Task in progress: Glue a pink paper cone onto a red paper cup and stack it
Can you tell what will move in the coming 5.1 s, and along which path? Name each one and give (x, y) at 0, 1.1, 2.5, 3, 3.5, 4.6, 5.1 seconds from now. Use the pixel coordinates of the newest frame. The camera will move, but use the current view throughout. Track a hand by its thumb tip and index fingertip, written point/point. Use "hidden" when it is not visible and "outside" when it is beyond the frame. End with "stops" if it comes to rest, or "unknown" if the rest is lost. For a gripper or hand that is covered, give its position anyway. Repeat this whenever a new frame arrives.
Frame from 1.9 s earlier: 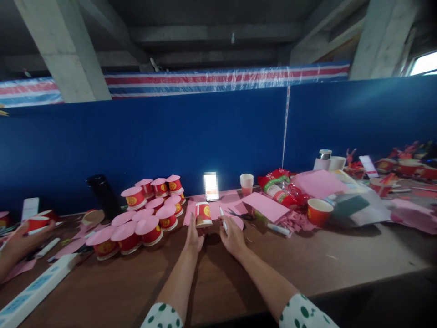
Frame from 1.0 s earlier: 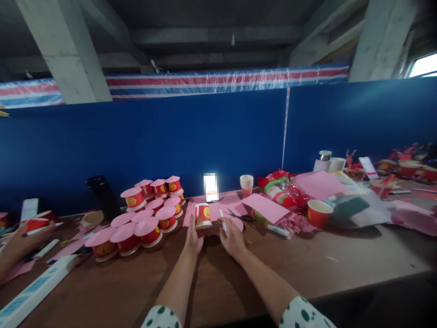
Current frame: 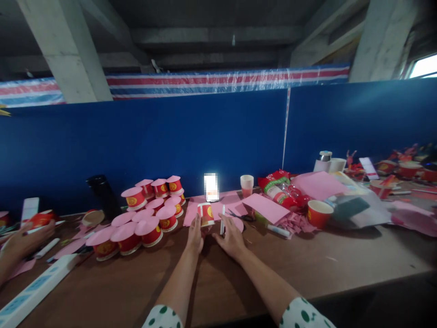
left hand: (199, 213)/(204, 212) (217, 225)/(209, 214) (214, 220)/(209, 214) stops

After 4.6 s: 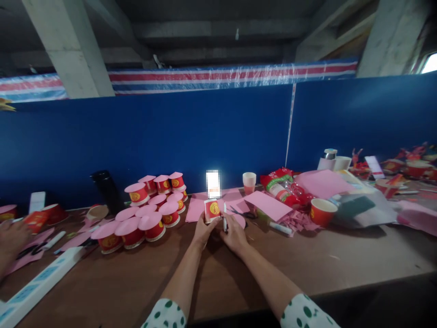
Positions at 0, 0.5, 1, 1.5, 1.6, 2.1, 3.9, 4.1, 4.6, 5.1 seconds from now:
left hand: (218, 218)/(212, 210) (219, 218)/(211, 210) (217, 217)/(207, 210) (220, 221)/(209, 210) (220, 222)/(210, 210) (220, 222)/(210, 210) (205, 212)/(212, 210) stops
right hand: (223, 230)/(221, 211) (222, 230)/(220, 211) (227, 218)/(224, 210) (228, 218)/(225, 212) (228, 218)/(225, 214) (223, 221)/(220, 217) stops

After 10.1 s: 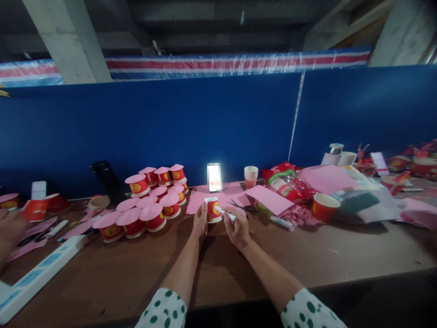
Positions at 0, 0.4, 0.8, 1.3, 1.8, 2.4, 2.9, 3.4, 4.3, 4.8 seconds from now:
right hand: (227, 213)/(221, 211) (228, 212)/(223, 210) (226, 213)/(222, 210) (226, 214)/(221, 212) (225, 215)/(220, 212) (227, 214)/(221, 212) (228, 213)/(223, 207) (223, 217)/(218, 208) (228, 212)/(224, 206) (228, 212)/(226, 201)

